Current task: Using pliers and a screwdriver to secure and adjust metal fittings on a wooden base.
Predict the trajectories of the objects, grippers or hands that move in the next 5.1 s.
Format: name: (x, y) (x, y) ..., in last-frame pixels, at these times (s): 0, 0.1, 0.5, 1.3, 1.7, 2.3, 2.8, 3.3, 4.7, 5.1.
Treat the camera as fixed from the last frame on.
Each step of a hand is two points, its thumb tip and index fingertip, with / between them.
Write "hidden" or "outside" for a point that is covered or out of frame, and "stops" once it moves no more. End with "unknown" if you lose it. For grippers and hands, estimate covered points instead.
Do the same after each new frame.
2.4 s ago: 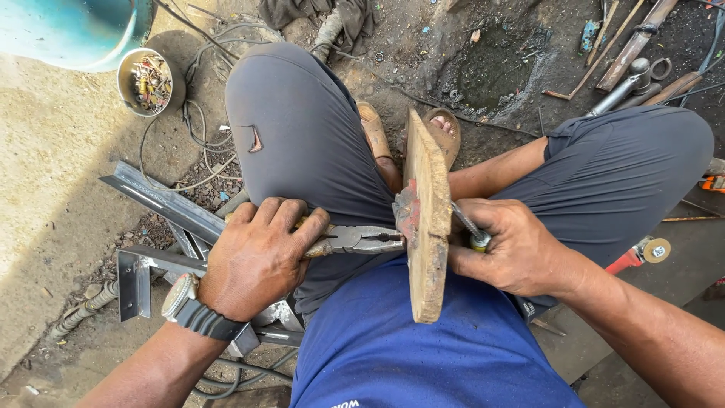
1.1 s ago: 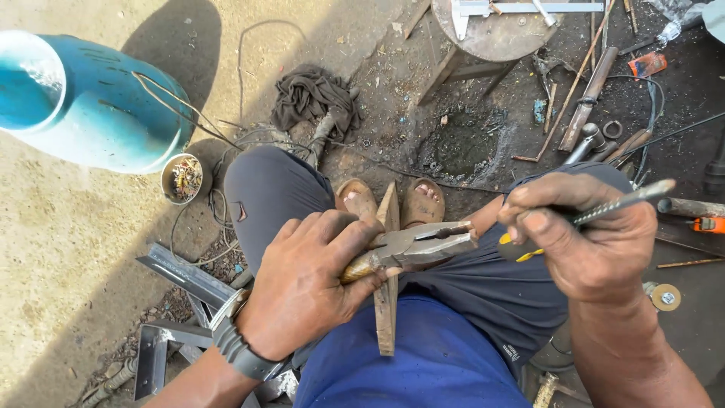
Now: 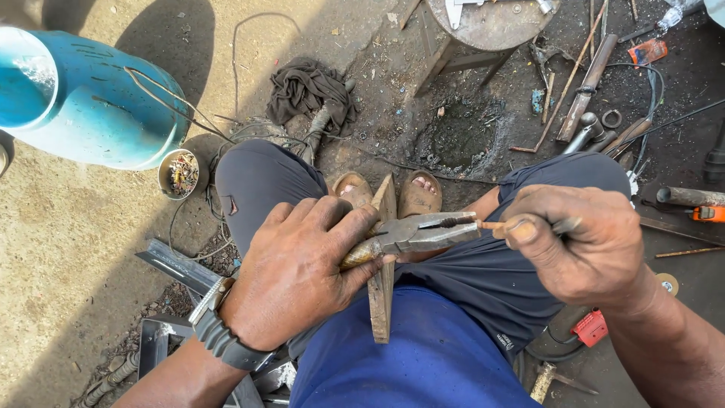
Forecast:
yellow-handled pliers: (394, 237) (395, 237) (393, 236) (392, 234) (392, 233) (393, 233) (398, 234) (368, 201) (353, 98) (366, 157)
yellow and black screwdriver: (563, 227) (567, 224) (568, 231) (556, 232) (566, 238) (552, 235) (565, 239) (565, 99) (528, 191) (525, 182)
wooden board: (382, 263) (382, 263) (382, 263) (382, 263) (382, 263) (382, 263) (382, 263) (382, 263) (498, 129) (490, 122)
reddish metal flange fitting: hidden hidden hidden hidden hidden hidden hidden hidden (511, 131) (491, 122)
left hand: (385, 263)/(370, 217) (386, 263)/(372, 216) (388, 262)/(372, 216) (386, 261)/(372, 216) (386, 260)/(373, 213) (386, 259)/(373, 213) (390, 261)/(379, 210) (378, 226)/(369, 183) (367, 58)/(371, 65) (375, 175)/(376, 166)
right hand: (508, 228)/(505, 236) (511, 228)/(507, 233) (518, 235)/(518, 207) (500, 231)/(516, 215) (509, 231)/(521, 211) (502, 228)/(511, 209) (505, 213)/(519, 223) (550, 33)/(550, 36) (551, 169)/(564, 121) (537, 149)/(532, 127)

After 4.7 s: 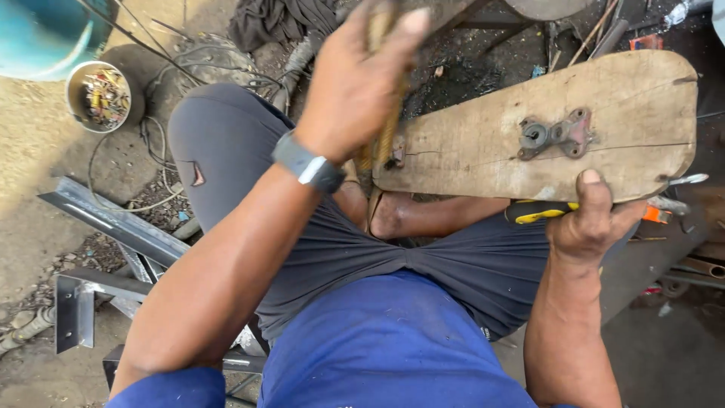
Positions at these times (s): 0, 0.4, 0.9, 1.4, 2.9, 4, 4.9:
yellow-handled pliers: (383, 79) (382, 148) (336, 208) (375, 228) (378, 171) (291, 205) (287, 206)
yellow and black screwdriver: (561, 209) (562, 200) (501, 211) (505, 217) (485, 237) (450, 241) (468, 238)
wooden board: (544, 134) (539, 126) (503, 112) (507, 121) (487, 140) (356, 176) (349, 206)
reddish metal flange fitting: (555, 135) (536, 123) (489, 115) (496, 115) (471, 141) hidden hidden
left hand: (418, 31)/(410, 33) (393, 174)/(392, 159) (353, 235)/(342, 218) (380, 282)/(383, 258) (345, 208)/(358, 174) (291, 211)/(293, 172) (284, 212)/(290, 177)
right hand: (593, 188)/(623, 136) (586, 166)/(585, 137) (523, 152)/(532, 133) (532, 148)/(528, 150) (498, 183)/(510, 173) (430, 243)/(434, 207) (480, 265)/(469, 226)

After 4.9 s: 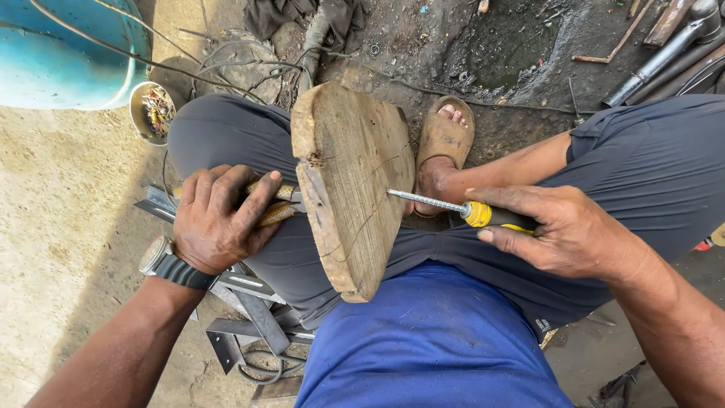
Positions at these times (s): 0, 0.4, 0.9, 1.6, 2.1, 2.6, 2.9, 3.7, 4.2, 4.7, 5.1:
yellow-handled pliers: (281, 199) (283, 201) (291, 203) (300, 213) (308, 221) (308, 220) (306, 224) (302, 221) (296, 213) stops
yellow and black screwdriver: (478, 213) (478, 213) (502, 201) (511, 206) (546, 193) (608, 197) (615, 190) (545, 193) (505, 192) (507, 193) (499, 187)
wooden board: (353, 187) (352, 189) (362, 193) (395, 202) (436, 196) (462, 183) (463, 181) (436, 186) (366, 198) stops
reddish metal flange fitting: hidden hidden hidden (369, 198) (390, 201) (396, 202) (391, 205) (387, 201) hidden hidden hidden
left hand: (281, 205)/(276, 170) (282, 206)/(276, 171) (289, 207)/(282, 177) (280, 218)/(286, 183) (283, 218)/(290, 192) (283, 215)/(292, 191) (282, 221)/(291, 197) (282, 221)/(286, 189) (284, 226)/(286, 187) stops
right hand: (494, 242)/(478, 199) (498, 238)/(477, 204) (546, 219)/(504, 198) (546, 219)/(513, 188) (577, 205)/(571, 170) (587, 207)/(572, 179) (602, 212)/(570, 184) (565, 208)/(561, 173) (530, 196)/(530, 168) (518, 187)/(532, 173) (509, 186)/(514, 174)

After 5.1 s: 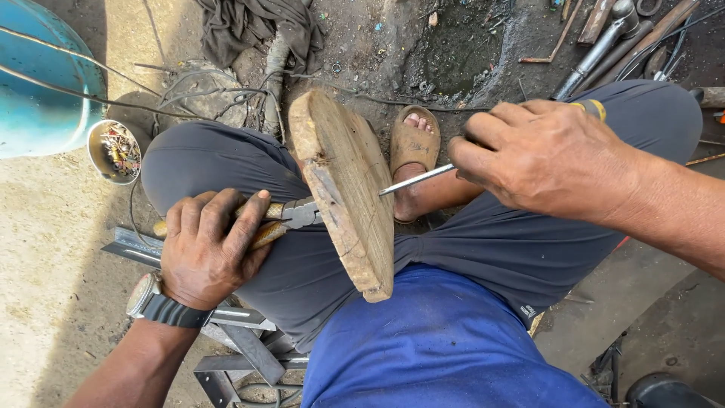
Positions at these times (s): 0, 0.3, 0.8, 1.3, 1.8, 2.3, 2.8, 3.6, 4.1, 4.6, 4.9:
yellow-handled pliers: (275, 218) (277, 217) (283, 217) (286, 219) (283, 220) (287, 218) (300, 225) (301, 227) (321, 245) (268, 264) (210, 257)
yellow and black screwdriver: (464, 164) (462, 171) (457, 179) (490, 174) (511, 162) (528, 150) (541, 156) (459, 215) (449, 219) (439, 222) (432, 224)
wooden board: (344, 193) (348, 193) (356, 195) (368, 194) (368, 195) (378, 190) (409, 185) (388, 167) (435, 194) (418, 205) (376, 203)
reddish metal flange fitting: hidden hidden hidden (349, 193) (349, 195) (357, 188) (380, 189) (347, 153) (385, 182) (373, 222) (350, 233)
left hand: (267, 233)/(264, 192) (268, 233)/(265, 191) (273, 230)/(267, 193) (271, 235)/(268, 193) (272, 238)/(268, 195) (273, 234)/(268, 193) (277, 261)/(280, 200) (280, 270)/(286, 208) (290, 272)/(297, 224) (253, 300)/(238, 239) (256, 300)/(202, 233)
right hand: (473, 162)/(476, 150) (457, 182)/(470, 160) (453, 189)/(461, 181) (445, 191)/(455, 177) (444, 188)/(442, 175) (439, 182)/(437, 177) (447, 189)/(447, 183) (417, 198)/(405, 182) (404, 231)/(391, 163) (415, 217)/(399, 172) (399, 224)/(384, 200)

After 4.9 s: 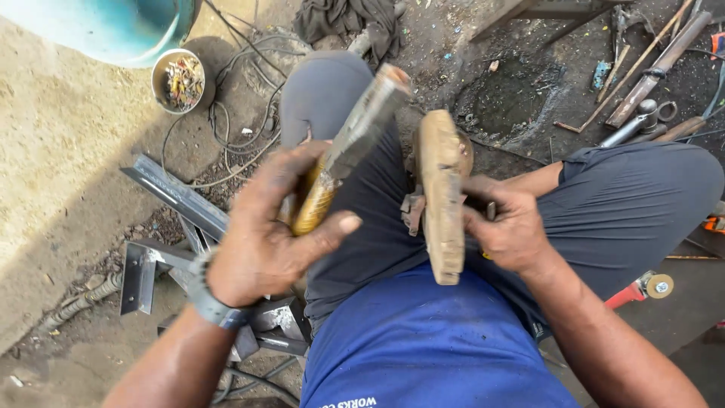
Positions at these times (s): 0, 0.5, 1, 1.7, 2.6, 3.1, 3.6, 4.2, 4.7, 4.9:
yellow-handled pliers: (331, 170) (376, 184) (374, 186) (373, 262) (352, 197) (409, 189) (448, 154) (454, 75) (448, 103) (450, 103)
yellow and black screwdriver: (489, 224) (465, 211) (460, 200) (447, 203) (479, 201) (497, 181) (520, 176) (546, 171) (571, 164) (568, 162)
wooden board: (443, 193) (422, 179) (421, 178) (401, 158) (404, 171) (458, 192) (534, 205) (431, 212) stops
reddish metal flange fitting: (413, 211) hidden hidden hidden hidden hidden (366, 90) stops
small rusty bolt: hidden hidden hidden hidden (444, 162) hidden hidden (523, 114) (541, 105) (540, 105)
left hand: (353, 222)/(332, 148) (385, 207)/(386, 186) (393, 214)/(391, 183) (388, 227)/(385, 202) (374, 225)/(371, 185) (436, 225)/(427, 187) (472, 190)/(456, 151) (444, 115)/(451, 56) (432, 124)/(451, 80) (433, 123)/(452, 81)
right hand: (457, 217)/(451, 192) (431, 212)/(437, 191) (431, 196)/(435, 190) (417, 191)/(419, 172) (458, 163)/(453, 145) (464, 154)/(439, 105) (533, 166)/(492, 123) (550, 114)/(545, 107) (563, 112)/(567, 98) (563, 111)/(566, 100)

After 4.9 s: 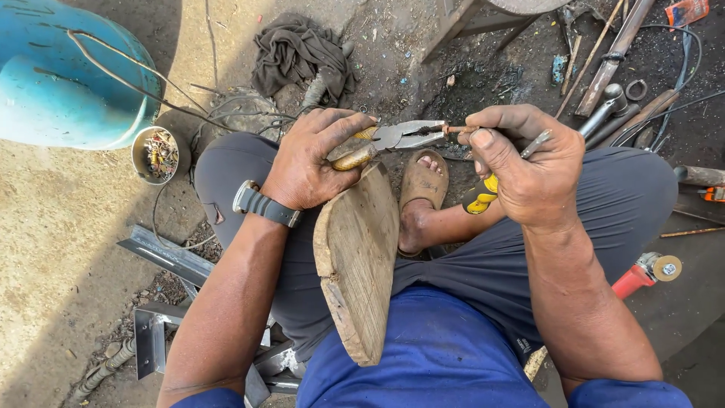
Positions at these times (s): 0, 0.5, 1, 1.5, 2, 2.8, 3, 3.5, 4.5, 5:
yellow-handled pliers: (376, 139) (377, 140) (379, 144) (379, 146) (381, 147) (380, 146) (386, 153) (386, 148) (322, 101) (319, 67)
yellow and black screwdriver: (494, 181) (517, 154) (506, 150) (504, 153) (510, 170) (505, 190) (527, 128) (511, 153) hidden hidden
wooden board: (358, 258) (358, 258) (358, 258) (358, 258) (358, 258) (358, 258) (358, 258) (358, 258) (503, 157) (551, 124)
small rusty bolt: (458, 129) (456, 132) (458, 138) (458, 142) (462, 144) (472, 124) (540, 43) hidden hidden hidden
left hand: (366, 159)/(371, 119) (360, 158)/(371, 120) (357, 161)/(373, 122) (356, 164)/(373, 125) (358, 170)/(374, 124) (355, 158)/(375, 130) (353, 175)/(377, 140) (354, 170)/(379, 134) (342, 98)/(341, 100) (340, 44)/(348, 41)
right hand: (478, 133)/(479, 121) (473, 132)/(475, 126) (480, 120)/(478, 147) (479, 129)/(480, 150) (462, 151)/(479, 138) (496, 121)/(481, 155) (554, 44)/(536, 66) (475, 88)/(483, 77) unknown

